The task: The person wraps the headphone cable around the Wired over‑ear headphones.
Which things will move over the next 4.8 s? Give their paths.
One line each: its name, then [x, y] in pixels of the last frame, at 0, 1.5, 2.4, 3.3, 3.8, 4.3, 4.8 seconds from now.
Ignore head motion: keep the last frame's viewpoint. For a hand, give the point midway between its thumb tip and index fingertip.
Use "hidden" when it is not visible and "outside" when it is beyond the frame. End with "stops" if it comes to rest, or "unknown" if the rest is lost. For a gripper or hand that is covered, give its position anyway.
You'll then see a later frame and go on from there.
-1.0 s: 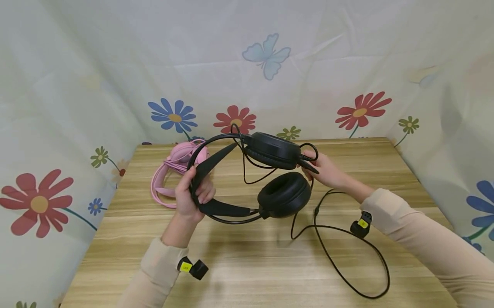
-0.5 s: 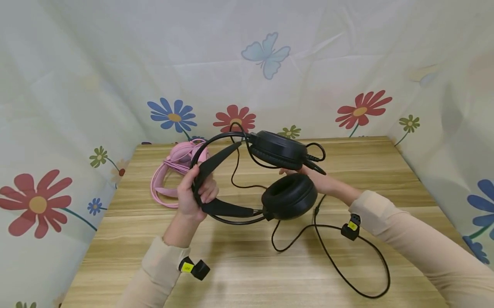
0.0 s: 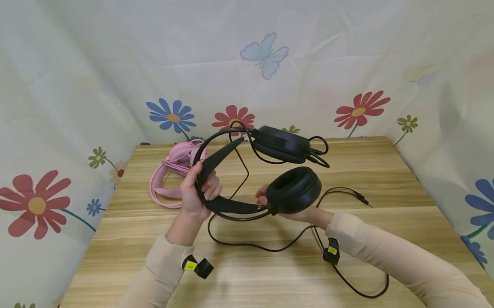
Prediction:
black wired over-ear headphones: [264, 172] [259, 154] [237, 146] [234, 142] [239, 147] [249, 154] [252, 156]
left hand: [208, 170] [204, 155] [195, 153] [202, 141] [209, 140] [219, 144] [224, 143]

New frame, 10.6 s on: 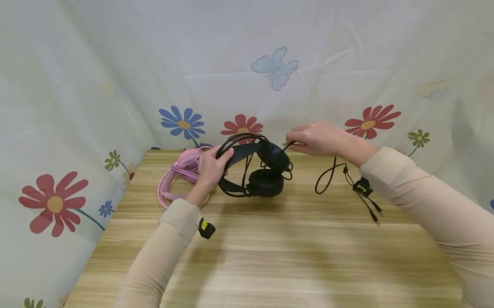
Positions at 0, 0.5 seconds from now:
black wired over-ear headphones: [255, 165] [261, 175]
right hand: [293, 148] [299, 131]

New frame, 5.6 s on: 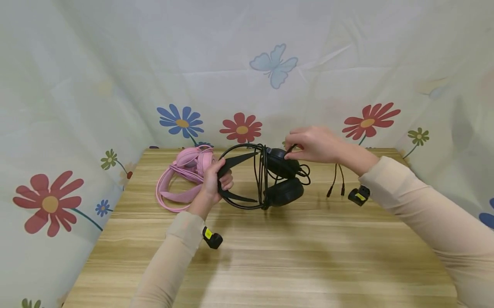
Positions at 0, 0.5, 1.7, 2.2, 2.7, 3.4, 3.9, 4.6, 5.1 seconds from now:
black wired over-ear headphones: [263, 176] [268, 184] [268, 196] [275, 187] [280, 170] [258, 157] [253, 163] [254, 167] [258, 168]
left hand: [228, 165] [235, 169] [233, 171] [233, 166] [232, 160] [217, 155] [215, 161] [217, 169] [221, 169]
right hand: [290, 156] [286, 153] [286, 154] [289, 161] [292, 179] [275, 210] [283, 204] [283, 185] [276, 170]

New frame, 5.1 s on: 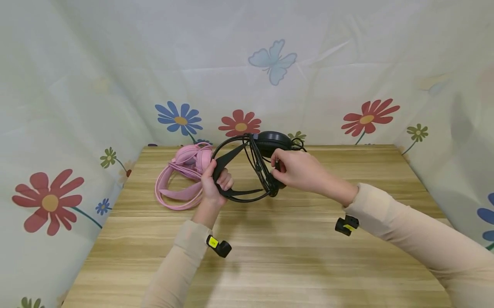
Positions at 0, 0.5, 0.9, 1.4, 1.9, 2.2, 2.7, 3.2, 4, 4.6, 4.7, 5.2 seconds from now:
right hand: [276, 168] [272, 165] [267, 163] [270, 164] [270, 173] [271, 174] [270, 174] [271, 178] [277, 175] [273, 215] [273, 217] [270, 200]

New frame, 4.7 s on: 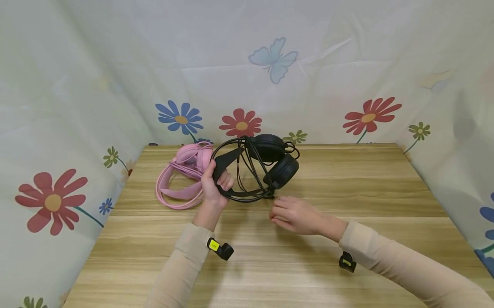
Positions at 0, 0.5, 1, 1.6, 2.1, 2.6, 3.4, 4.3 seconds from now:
left hand: [221, 167] [223, 167] [224, 168] [219, 169] [216, 169] [219, 171] [224, 175] [224, 178]
right hand: [274, 216] [271, 199] [268, 200] [281, 207] [286, 205] [283, 189] [273, 173] [270, 179]

